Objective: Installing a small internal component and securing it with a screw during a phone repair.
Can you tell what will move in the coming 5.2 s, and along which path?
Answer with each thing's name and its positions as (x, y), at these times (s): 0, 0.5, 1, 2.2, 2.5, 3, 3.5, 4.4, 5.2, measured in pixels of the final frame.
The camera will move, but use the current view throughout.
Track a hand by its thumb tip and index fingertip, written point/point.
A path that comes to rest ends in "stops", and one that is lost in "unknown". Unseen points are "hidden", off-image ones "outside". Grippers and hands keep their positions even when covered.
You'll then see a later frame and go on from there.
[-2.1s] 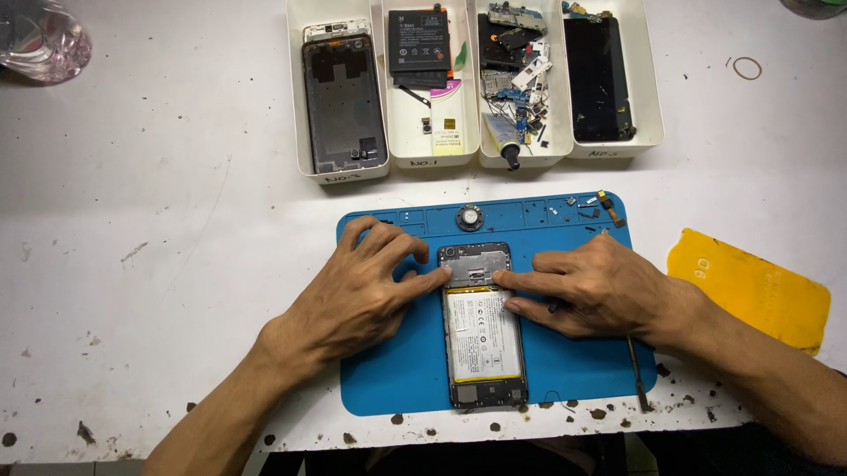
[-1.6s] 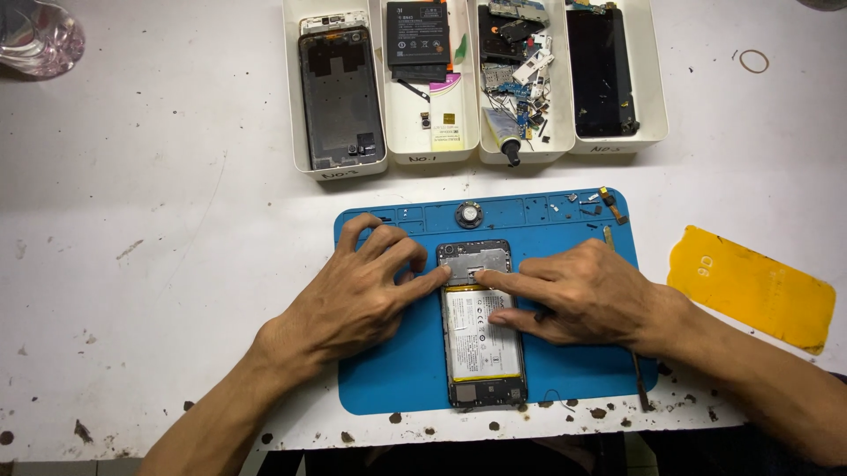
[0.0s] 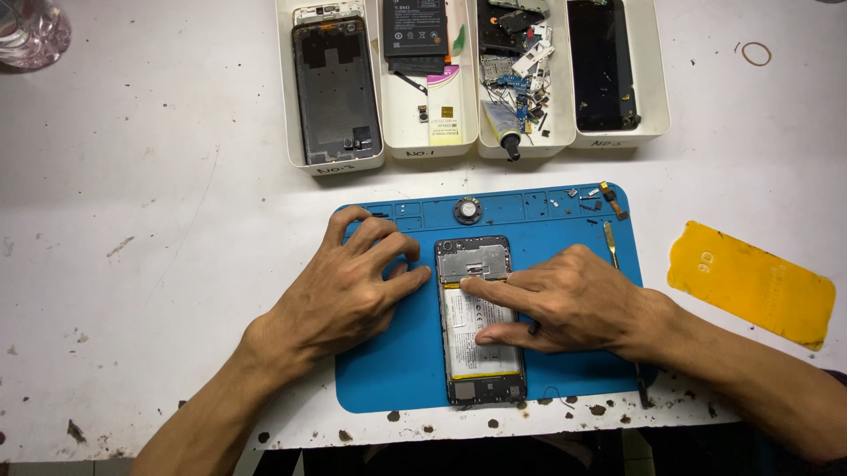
small black precision screwdriver: (535, 328) (559, 326) (580, 317) (587, 295) (591, 287) (583, 301) (570, 310) (567, 302) (548, 307)
left hand: (402, 260)/(425, 273) (404, 261)/(420, 272) (407, 263)/(420, 272) (406, 265)/(419, 273) (408, 264)/(422, 270) (406, 260)/(428, 265) (416, 271)/(443, 256) (406, 275)/(445, 259) (403, 276)/(450, 257)
right hand: (479, 335)/(464, 286) (497, 321)/(489, 291) (511, 308)/(508, 280) (526, 279)/(524, 262) (544, 245)/(530, 248) (546, 264)/(518, 263) (537, 283)/(500, 272) (530, 281)/(495, 256) (499, 318)/(477, 258)

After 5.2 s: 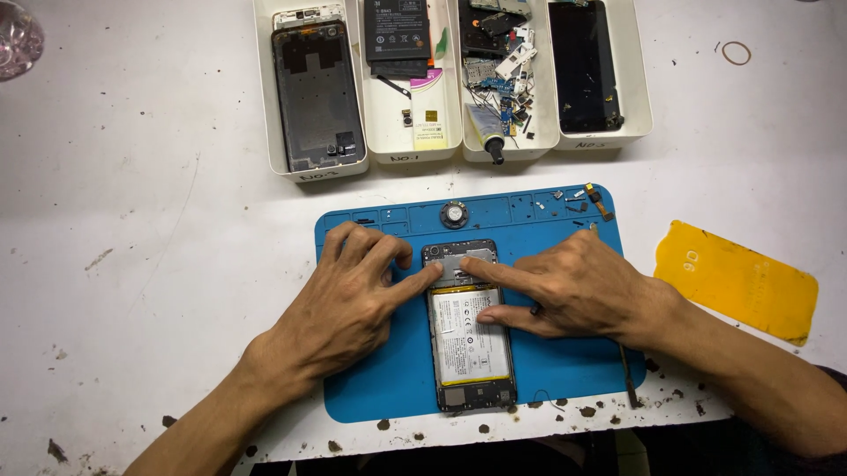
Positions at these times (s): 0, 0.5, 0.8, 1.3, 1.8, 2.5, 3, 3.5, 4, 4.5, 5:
small black precision screwdriver: (536, 311) (527, 311) (550, 301) (559, 312) (565, 307) (573, 301) (552, 313) (552, 299) (563, 191) (457, 205) (435, 233)
left hand: (390, 283)/(436, 263) (393, 280)/(442, 261) (379, 282)/(433, 264) (397, 291)/(434, 278) (357, 252)/(394, 229) (365, 278)/(422, 252) (373, 293)/(442, 273) (383, 288)/(436, 265) (370, 249)/(392, 230) (376, 282)/(424, 268) (381, 277)/(418, 267)
right hand: (488, 322)/(464, 262) (479, 325)/(456, 263) (495, 312)/(482, 269) (502, 323)/(488, 285) (534, 267)/(521, 249) (515, 310)/(495, 271) (501, 328)/(475, 276) (499, 312)/(478, 260) (564, 208)/(528, 185) (446, 229)/(431, 212) (430, 229)/(428, 216)

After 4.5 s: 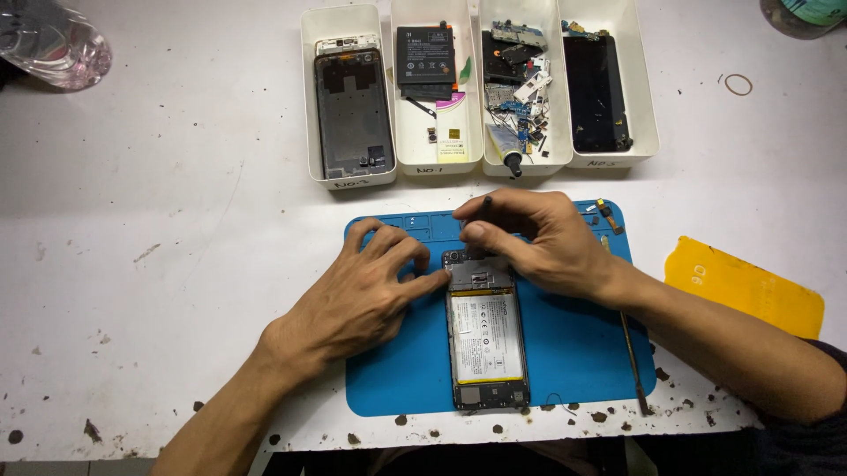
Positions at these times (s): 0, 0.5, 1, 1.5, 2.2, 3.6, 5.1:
small black precision screwdriver: (480, 212) (459, 238) (457, 239) (458, 238) (454, 241) (451, 245) (450, 247)
right hand: (470, 233)/(456, 218) (455, 234)/(452, 222) (453, 238)/(452, 224) (449, 253)/(443, 224) (449, 255)/(441, 229) (445, 252)/(447, 236) (449, 250)/(434, 233)

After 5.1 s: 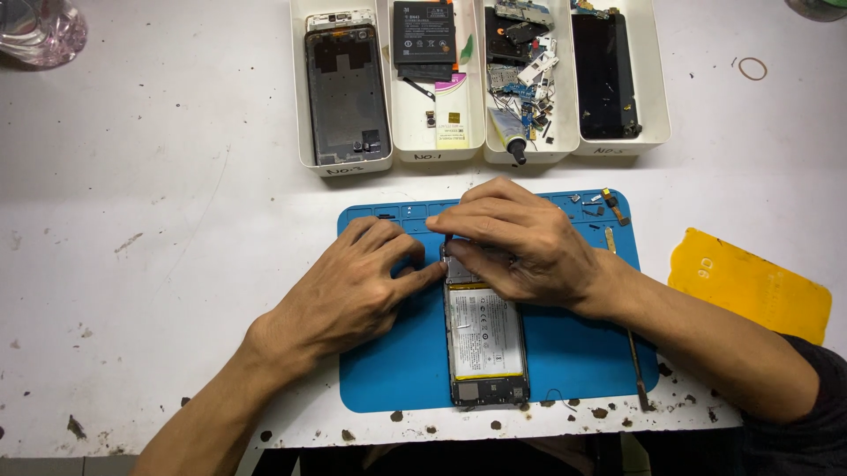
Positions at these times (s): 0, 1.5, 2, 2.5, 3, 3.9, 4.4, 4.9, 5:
small black precision screwdriver: (449, 238) hidden (576, 290) (598, 200) hidden hidden hidden hidden hidden
left hand: (402, 278)/(446, 263) (413, 282)/(455, 266) (411, 276)/(453, 261) (335, 192)/(346, 171) (398, 271)/(454, 251) (406, 269)/(450, 266) (406, 270)/(448, 270) (408, 280)/(454, 276) (403, 280)/(453, 268)
right hand: (447, 241)/(432, 223) (529, 311)/(505, 268) (526, 309)/(501, 267) (611, 208)/(564, 195) (530, 314)/(504, 266) (545, 283)/(508, 269) (530, 304)/(499, 279) (526, 318)/(503, 276) (533, 296)/(514, 257)

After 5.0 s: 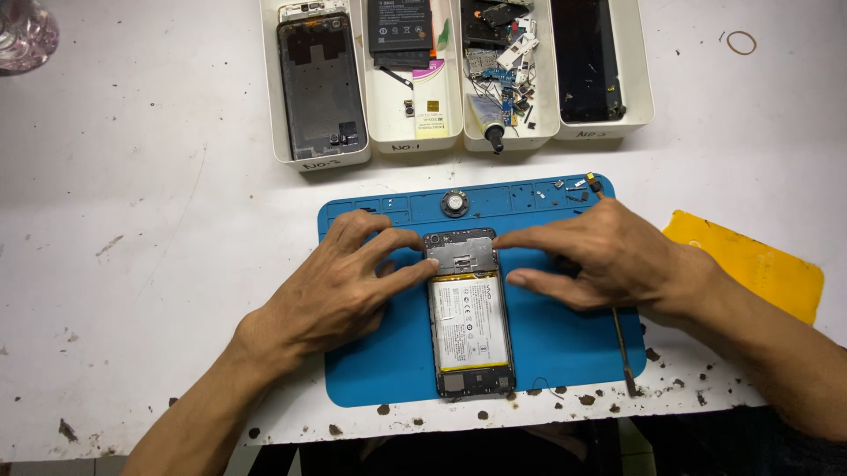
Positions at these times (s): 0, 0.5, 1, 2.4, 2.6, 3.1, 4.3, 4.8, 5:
small black precision screwdriver: hidden hidden hidden (567, 195) (538, 195) (492, 205) (498, 203) (495, 208) (493, 207)
left hand: (385, 275)/(433, 262) (393, 270)/(432, 253) (397, 274)/(437, 260) (374, 242)/(424, 228) (406, 244)/(441, 221) (438, 245)/(457, 216) (445, 256)/(458, 214) stops
right hand: (515, 287)/(495, 248) (516, 291)/(488, 258) (505, 316)/(477, 265) (566, 199)/(539, 185) (543, 200)/(534, 182) (510, 207)/(498, 204) (509, 219)/(501, 199) (502, 227)/(491, 205) (501, 225)/(488, 203)

